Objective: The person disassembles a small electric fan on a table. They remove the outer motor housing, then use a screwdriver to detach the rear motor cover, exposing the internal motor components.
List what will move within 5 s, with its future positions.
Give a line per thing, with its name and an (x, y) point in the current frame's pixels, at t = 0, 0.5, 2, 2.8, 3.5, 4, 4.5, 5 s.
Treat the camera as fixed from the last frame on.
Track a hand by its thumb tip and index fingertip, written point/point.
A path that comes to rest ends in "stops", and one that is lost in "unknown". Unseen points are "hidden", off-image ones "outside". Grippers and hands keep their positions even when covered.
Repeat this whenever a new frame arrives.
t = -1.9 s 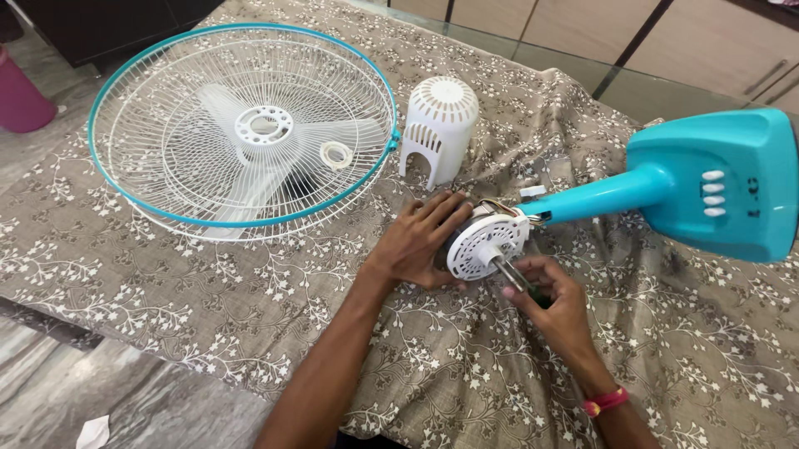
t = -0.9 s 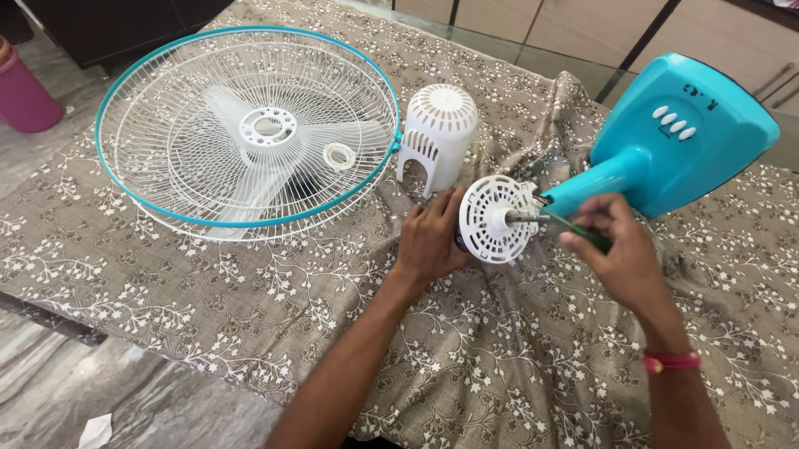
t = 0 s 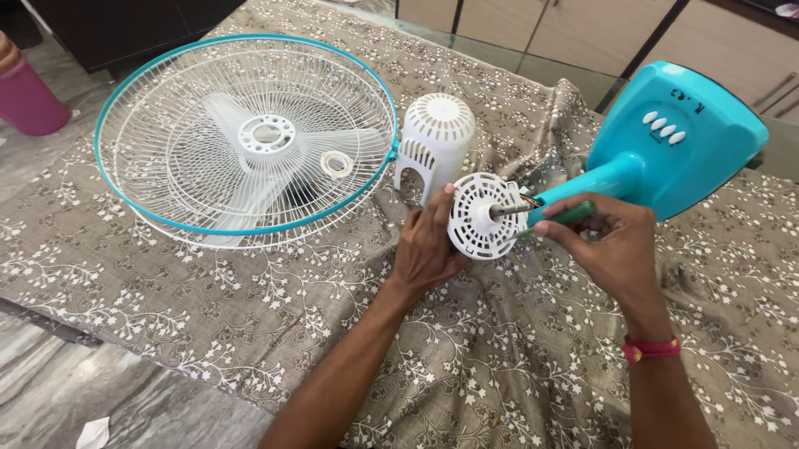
green-handled screwdriver: (554, 221) (544, 219) (536, 222) stops
left hand: (482, 244)/(448, 193) (477, 242)/(443, 194) (480, 241)/(442, 190) (476, 236)/(440, 187) (480, 234)/(432, 178) (479, 241)/(444, 189) (470, 234)/(440, 188) (470, 232)/(444, 192)
right hand: (541, 225)/(548, 211) (537, 218)/(544, 206) (518, 224)/(539, 208) (518, 228)/(535, 203) (521, 227)/(543, 213) (515, 232)/(535, 210) (523, 232)/(535, 211) (536, 229)/(540, 208)

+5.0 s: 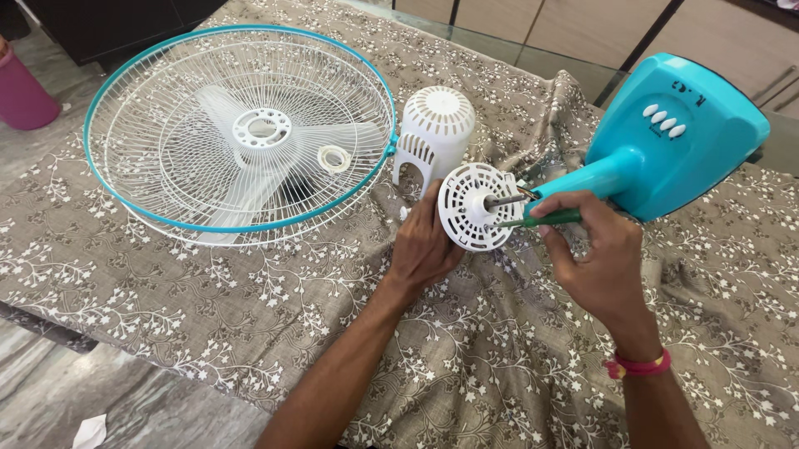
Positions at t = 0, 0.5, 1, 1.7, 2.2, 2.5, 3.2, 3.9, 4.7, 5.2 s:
green-handled screwdriver: (537, 220) (536, 223) (535, 224) (532, 230) (531, 230) (541, 233) (493, 281) stops
right hand: (539, 225)/(544, 204) (530, 231)/(544, 205) (529, 226)/(547, 214) (529, 228)/(537, 216) (523, 230)/(538, 215) (532, 243)/(534, 230) (520, 265)/(524, 253) (488, 235)/(491, 226) (489, 233)/(494, 227) (489, 236)/(497, 229)

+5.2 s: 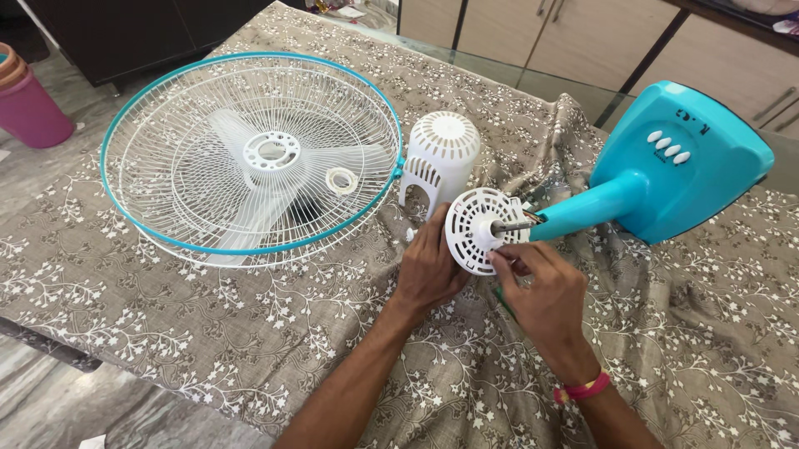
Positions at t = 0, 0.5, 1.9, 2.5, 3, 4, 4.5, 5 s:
green-handled screwdriver: (502, 297) (502, 297) (502, 297) (502, 297) (502, 297) (502, 297) (505, 310) (492, 314)
left hand: (476, 258)/(450, 213) (477, 255)/(449, 210) (472, 256)/(452, 214) (474, 255)/(451, 215) (472, 256)/(447, 214) (457, 248)/(445, 211) (473, 253)/(438, 206) (464, 250)/(433, 205)
right hand: (494, 258)/(502, 252) (493, 257)/(498, 249) (491, 258)/(497, 253) (499, 264)/(495, 257) (367, 300)/(364, 289) (387, 299)/(385, 284) (505, 325)/(526, 316) (481, 319)/(492, 295)

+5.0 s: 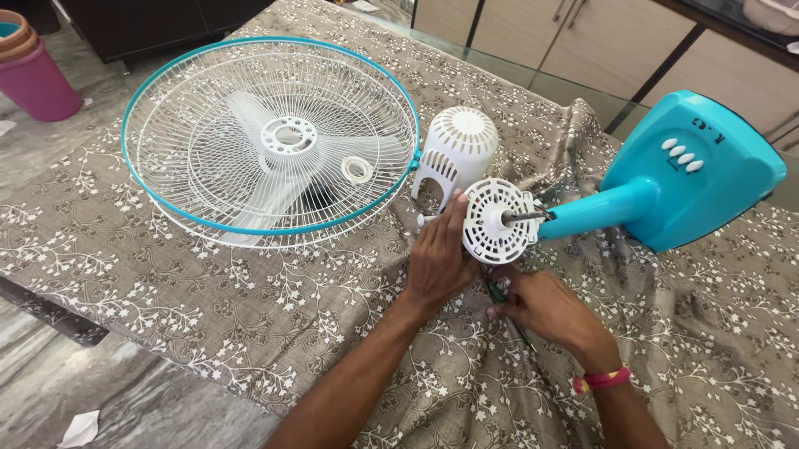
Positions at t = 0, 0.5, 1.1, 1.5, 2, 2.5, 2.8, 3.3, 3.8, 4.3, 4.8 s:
green-handled screwdriver: (507, 307) (512, 316) (548, 223) (534, 224) (535, 222) (533, 221) stops
right hand: (494, 312)/(505, 290) (498, 321)/(503, 296) (558, 221)/(582, 209) (541, 223)/(562, 212) (539, 222)/(560, 210) (537, 221)/(557, 208) (536, 222)/(557, 208) (535, 221)/(552, 205) (529, 226)/(554, 200) (536, 224)/(545, 196) (540, 223)/(557, 188)

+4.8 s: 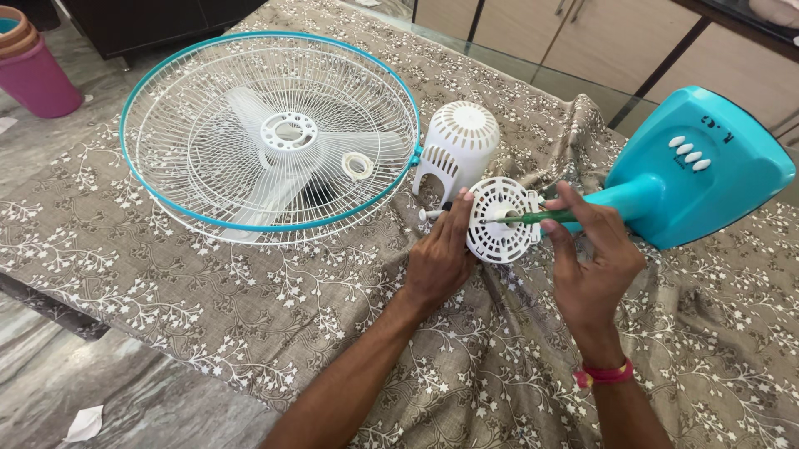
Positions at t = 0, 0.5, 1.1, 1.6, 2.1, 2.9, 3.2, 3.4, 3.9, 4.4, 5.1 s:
left hand: (481, 234)/(463, 196) (481, 235)/(464, 196) (477, 235)/(480, 206) stops

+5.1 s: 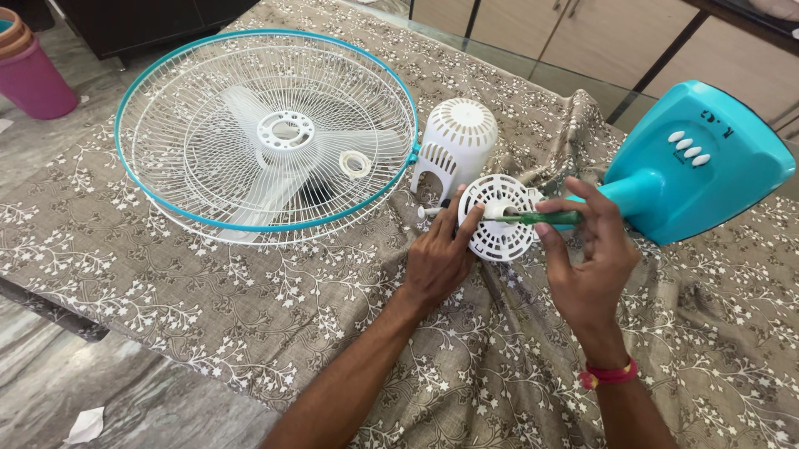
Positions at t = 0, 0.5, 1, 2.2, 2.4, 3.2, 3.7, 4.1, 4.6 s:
green-handled screwdriver: (533, 218) (531, 224) (535, 221) (506, 295) (490, 294) (496, 298) stops
left hand: (482, 235)/(479, 204) (481, 235)/(478, 203) (480, 236)/(478, 202) (477, 236)/(476, 202) (475, 236)/(470, 201) stops
right hand: (539, 223)/(569, 182) (526, 227)/(541, 206) (536, 225)/(543, 205) (511, 312)/(499, 286) (497, 300)/(497, 289) (484, 233)/(492, 218) (483, 233)/(489, 228) stops

